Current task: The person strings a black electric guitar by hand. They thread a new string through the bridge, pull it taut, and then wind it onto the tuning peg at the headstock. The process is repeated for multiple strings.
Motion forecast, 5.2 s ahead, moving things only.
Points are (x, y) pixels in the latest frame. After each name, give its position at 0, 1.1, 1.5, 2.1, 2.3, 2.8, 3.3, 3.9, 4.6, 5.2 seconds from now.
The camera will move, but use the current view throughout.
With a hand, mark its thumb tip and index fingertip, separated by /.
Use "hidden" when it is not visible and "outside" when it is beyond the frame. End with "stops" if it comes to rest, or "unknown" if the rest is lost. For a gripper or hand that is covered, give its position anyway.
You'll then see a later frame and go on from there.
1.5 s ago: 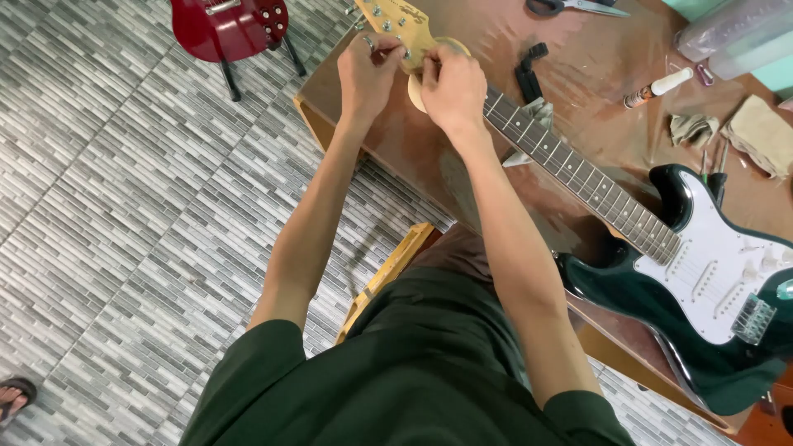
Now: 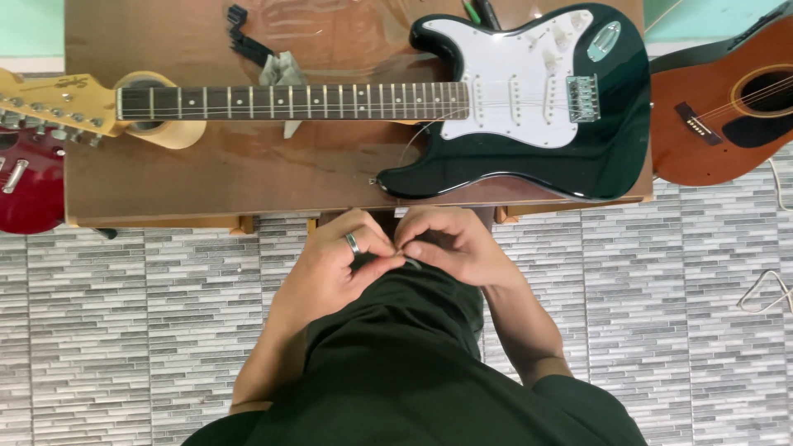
thin metal guitar string: (401, 245) (307, 238) (353, 222) (317, 218) (326, 231) (344, 240) (340, 249) (334, 248) (350, 261) (353, 253)
left hand: (399, 260)/(387, 258) (395, 239)/(401, 234) (352, 224)/(359, 223) (316, 221)/(308, 216) (316, 243)/(314, 243) (331, 251)/(330, 244) (318, 261)/(317, 253) (328, 256)/(333, 260) (328, 272)/(324, 261) (332, 266)/(334, 249)
right hand: (406, 246)/(400, 250) (427, 250)/(412, 250) (371, 239)/(372, 218) (335, 219)/(330, 215) (348, 230)/(340, 235) (369, 238)/(375, 237) (363, 245)/(366, 226) (357, 244)/(358, 250) (369, 261)/(382, 257) (368, 251)/(379, 247)

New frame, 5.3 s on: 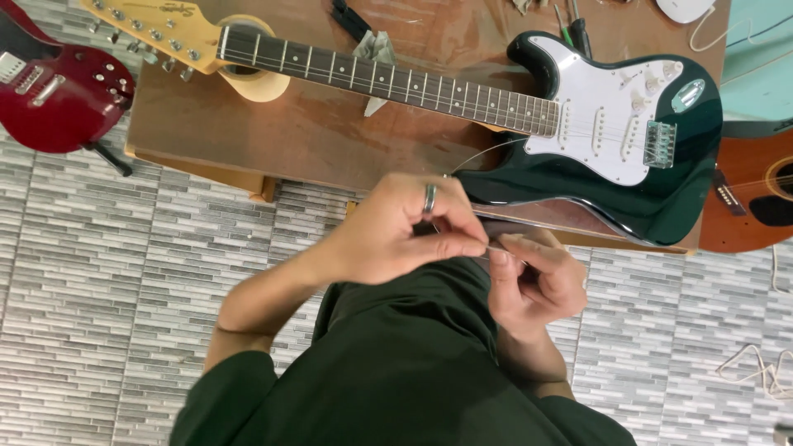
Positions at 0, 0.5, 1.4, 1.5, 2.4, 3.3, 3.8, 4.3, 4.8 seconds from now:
thin metal guitar string: (486, 247) (471, 247) (478, 251) (474, 249) (485, 265) (484, 273) (480, 257) (488, 252) (477, 249)
left hand: (480, 253)/(490, 238) (467, 242)/(458, 248) (466, 252)/(457, 251) (460, 252)/(451, 250) (479, 276)/(470, 267) (478, 274)/(468, 261) (475, 259)/(467, 252) (484, 266)/(478, 251) (468, 248)/(470, 246)
right hand: (492, 245)/(502, 242) (474, 243)/(479, 246) (480, 259)/(506, 247) (488, 259)/(506, 253) (497, 265)/(504, 261) (489, 278)/(487, 274) (485, 258)/(488, 256) (493, 250)/(499, 244) (480, 246)/(484, 245)

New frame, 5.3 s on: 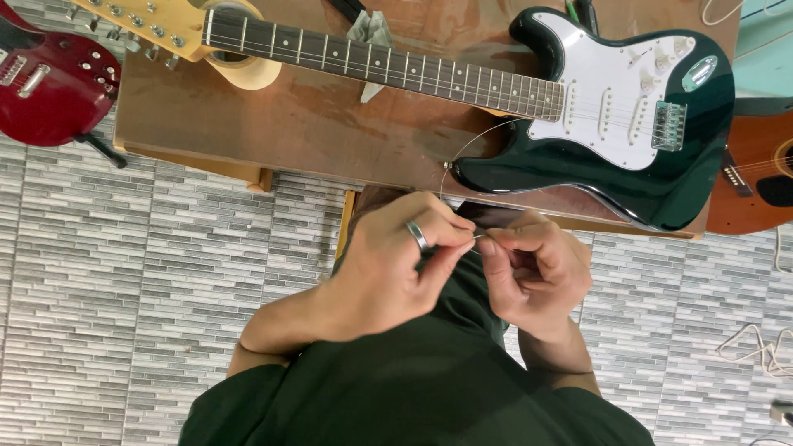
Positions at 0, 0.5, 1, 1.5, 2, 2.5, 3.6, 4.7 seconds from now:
thin metal guitar string: (477, 235) (493, 250) (504, 258) (506, 261) (506, 261) (502, 266) (494, 251) (481, 250)
left hand: (468, 234)/(468, 240) (484, 253)/(489, 253) (504, 271)/(496, 261) (506, 265)/(490, 263) (504, 277)/(496, 268) (500, 270)/(485, 261) (484, 242)/(470, 237) (474, 252)/(472, 242)
right hand: (482, 234)/(490, 242) (500, 245)/(507, 245) (515, 259)/(521, 254) (512, 261)/(508, 264) (514, 265)/(513, 255) (510, 266)/(509, 267) (500, 256)/(498, 255) (492, 249)/(488, 258)

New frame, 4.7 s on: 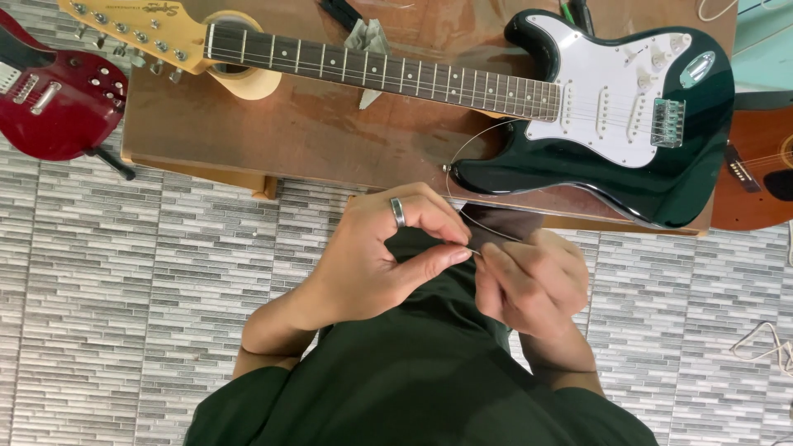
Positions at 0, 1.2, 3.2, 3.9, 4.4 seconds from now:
thin metal guitar string: (476, 248) (494, 244) (455, 194) (415, 113) (380, 151)
left hand: (468, 249)/(465, 240) (494, 250)/(482, 238) (137, 157)/(130, 151) (156, 153)/(156, 144) (124, 154)/(121, 145)
right hand: (487, 247)/(484, 256) (492, 251)/(495, 249) (668, 140)/(666, 135) (693, 129)/(683, 129) (693, 168)/(703, 151)

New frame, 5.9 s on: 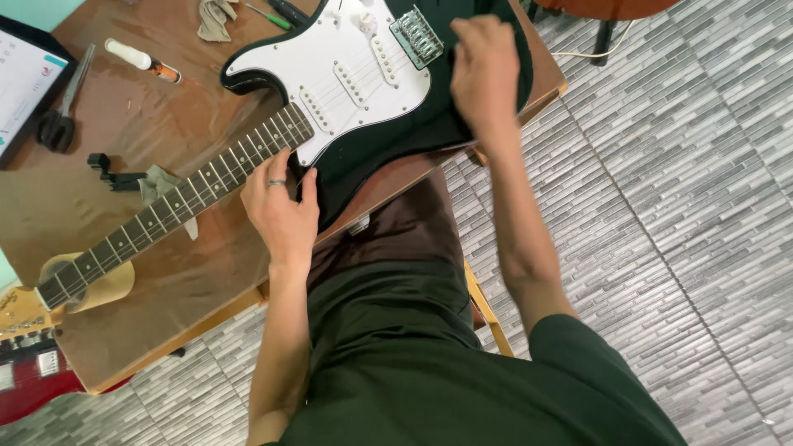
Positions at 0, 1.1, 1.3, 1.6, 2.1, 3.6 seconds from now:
thin metal guitar string: hidden (292, 191) (295, 191) (435, 44) (445, 40) (443, 40)
left hand: (313, 168)/(291, 149) (391, 72)/(402, 80) (388, 74)/(399, 82) (405, 64)/(414, 73) (397, 69)/(405, 83) (400, 72)/(400, 89)
right hand: (459, 49)/(450, 26) (452, 35)/(453, 33) (541, 2)/outside (454, 39)/(448, 29) (495, 25)/(511, 11) (463, 31)/(459, 33)

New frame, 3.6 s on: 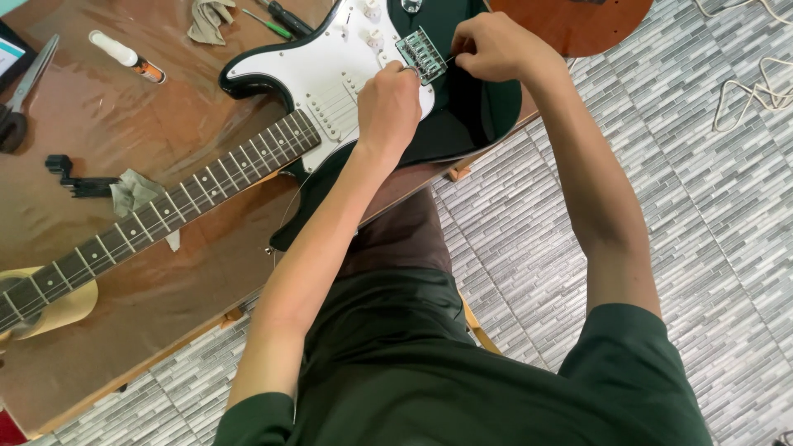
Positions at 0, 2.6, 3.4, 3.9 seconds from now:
thin metal guitar string: (446, 62) hidden (266, 389) (264, 401)
left hand: (404, 89)/(406, 104) (177, 136)/(221, 144) (220, 346)/(254, 368) (249, 399)/(277, 399)
right hand: (464, 55)/(458, 57) (663, 115)/(662, 68) (234, 360)/(219, 362) (274, 375)/(263, 384)

